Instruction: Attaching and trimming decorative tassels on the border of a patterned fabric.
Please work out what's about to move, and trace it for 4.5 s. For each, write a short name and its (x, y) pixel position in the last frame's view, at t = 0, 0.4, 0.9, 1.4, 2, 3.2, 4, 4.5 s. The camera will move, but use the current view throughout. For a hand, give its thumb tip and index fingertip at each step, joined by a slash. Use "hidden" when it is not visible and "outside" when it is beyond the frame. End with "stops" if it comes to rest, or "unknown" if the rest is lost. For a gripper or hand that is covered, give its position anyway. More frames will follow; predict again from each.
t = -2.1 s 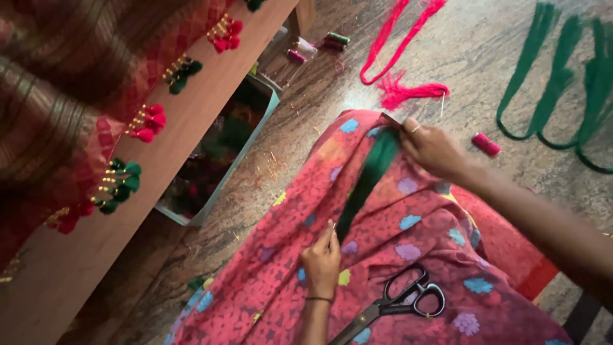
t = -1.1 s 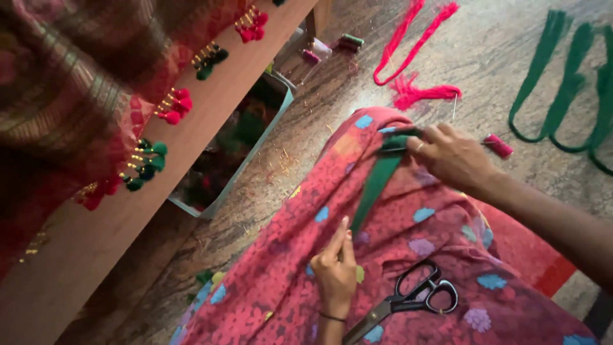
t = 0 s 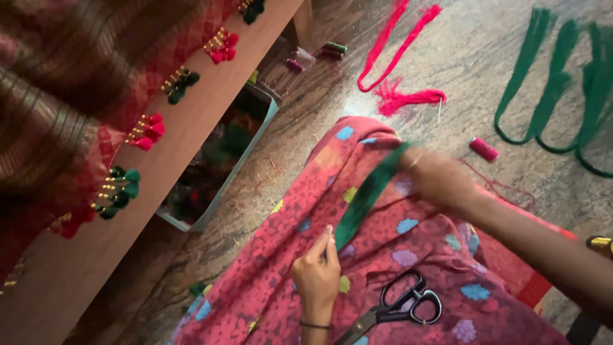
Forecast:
green thread bundle with needle: (368, 195) (360, 195) (363, 202) (347, 220) (339, 219) (196, 314) (197, 329) outside
brown comb: (387, 145) (392, 143) (383, 143) (364, 182) (365, 171) hidden hidden hidden
left hand: (330, 238)/(328, 226) (311, 251)/(308, 240) (315, 258)/(314, 250) (309, 267)/(307, 259) (304, 267)/(303, 258) (125, 313)/(121, 296) (43, 291)/(50, 286) (24, 332)/(17, 328)
right hand: (421, 148)/(422, 146) (400, 163)/(395, 157) (396, 160)/(399, 155) (392, 168)/(390, 164) (387, 177)/(379, 165) (175, 260)/(178, 260) (161, 304)/(158, 299) (32, 322)/(21, 320)

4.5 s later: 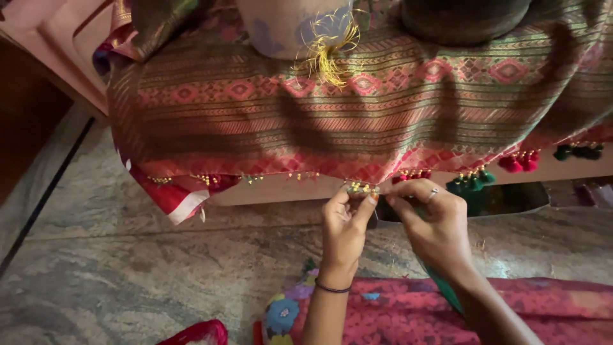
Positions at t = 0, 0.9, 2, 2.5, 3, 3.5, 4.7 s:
green thread bundle with needle: (443, 286) (430, 281) hidden (407, 286) (413, 253) (419, 221) hidden
left hand: (374, 197)/(374, 191) (377, 200)/(376, 199) (378, 208)/(371, 205) (392, 203)/(392, 184) (404, 195)/(412, 177) (407, 184)/(422, 161) (405, 179)/(414, 163)
right hand: (393, 199)/(391, 192) (388, 194)/(385, 192) (386, 199)/(380, 189) (411, 185)/(410, 186) (407, 178)/(393, 161) (418, 154)/(404, 141) (407, 162)/(395, 159)

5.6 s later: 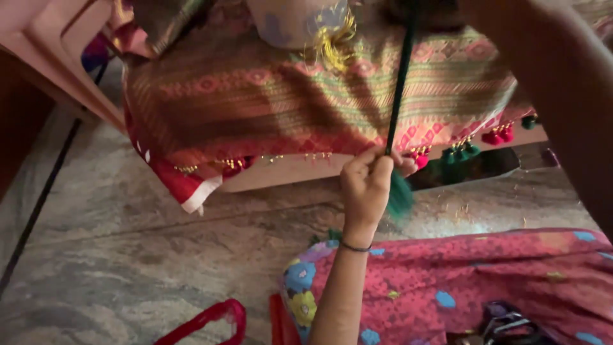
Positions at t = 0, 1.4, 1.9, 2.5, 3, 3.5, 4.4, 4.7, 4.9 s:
green thread bundle with needle: (397, 110) (394, 223) (382, 182) (381, 212) (406, 207) (386, 224) (391, 209) (403, 217) (396, 208)
left hand: (388, 156)/(399, 161) (386, 166)/(376, 169) (378, 174)/(371, 182) (371, 168)/(382, 165) (370, 170)/(382, 168) (379, 180)/(390, 176) (376, 167)/(384, 161) (386, 175)/(396, 174) (380, 169)/(390, 170)

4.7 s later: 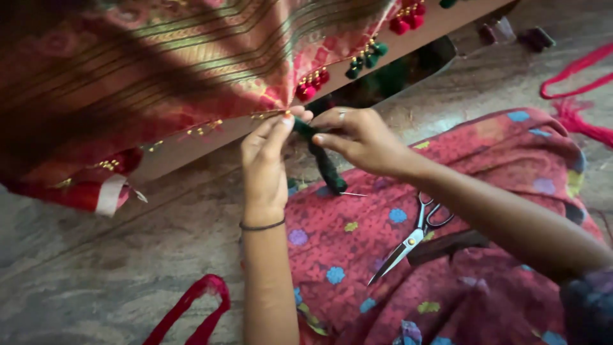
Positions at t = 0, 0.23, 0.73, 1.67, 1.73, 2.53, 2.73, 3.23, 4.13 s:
green thread bundle with needle: (323, 161) (309, 155) (308, 152) (300, 158) (300, 158) (300, 162) (297, 161) (301, 164) (307, 161)
brown comb: (448, 245) (448, 245) (428, 247) (162, 56) (165, 54) (242, 152) (236, 149) (232, 181) (294, 88)
left hand: (286, 119)/(300, 112) (276, 115)/(290, 111) (277, 107)/(291, 99) (277, 114)/(291, 107) (277, 115)/(290, 108) (284, 133)/(290, 135) (280, 143)/(278, 142) (277, 119)/(286, 110) (281, 121)/(295, 118)
right hand: (322, 139)/(319, 130) (420, 213)/(429, 199) (456, 252)/(448, 237) (292, 113)/(284, 97) (292, 112)/(285, 97) (284, 118)/(279, 125) (281, 125)/(276, 132) (293, 134)/(289, 148) (359, 121)/(354, 71)

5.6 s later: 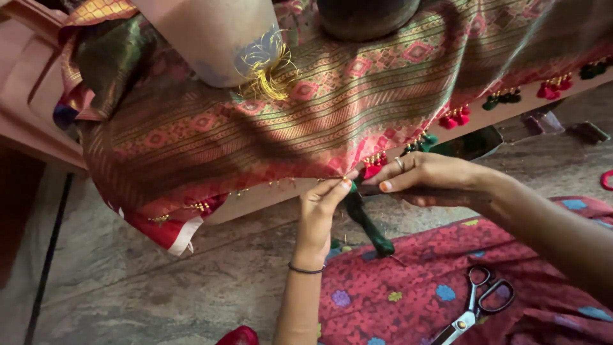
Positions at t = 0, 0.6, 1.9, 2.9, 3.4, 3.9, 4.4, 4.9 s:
brown comb: (412, 192) hidden hidden hidden hidden hidden (512, 313) hidden
left hand: (347, 184)/(354, 178) (354, 195)/(364, 196) (354, 191)/(360, 190) (347, 192)/(357, 191) (338, 191)/(344, 190) (346, 187)/(351, 186) (352, 185)/(358, 186) (349, 183)/(354, 183)
right hand: (383, 184)/(372, 188) (474, 286)/(463, 281) (374, 161)/(368, 149) unknown

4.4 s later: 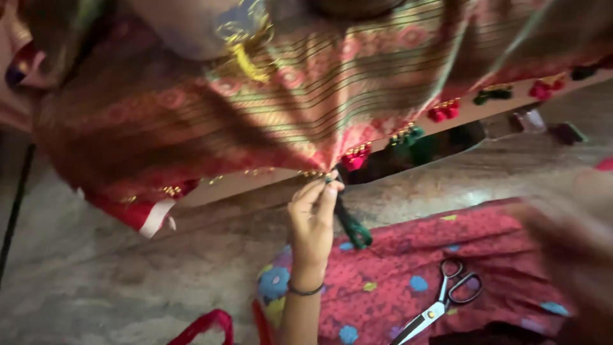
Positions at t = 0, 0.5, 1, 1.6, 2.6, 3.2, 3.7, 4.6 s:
green thread bundle with needle: (350, 220) (343, 222) (344, 221) (359, 242) (360, 240) (350, 232) (356, 239) (341, 222)
thin gold thread strand: hidden hidden (331, 181) hidden (322, 177) (340, 183) (319, 185) (330, 186)
right hand: (460, 244)/(449, 236) (371, 220)/(371, 219) (343, 180)/(340, 175) (314, 179)/(313, 169) (321, 175)/(321, 168) (366, 187)/(350, 177) (330, 190)/(321, 186) (348, 183)/(342, 175)

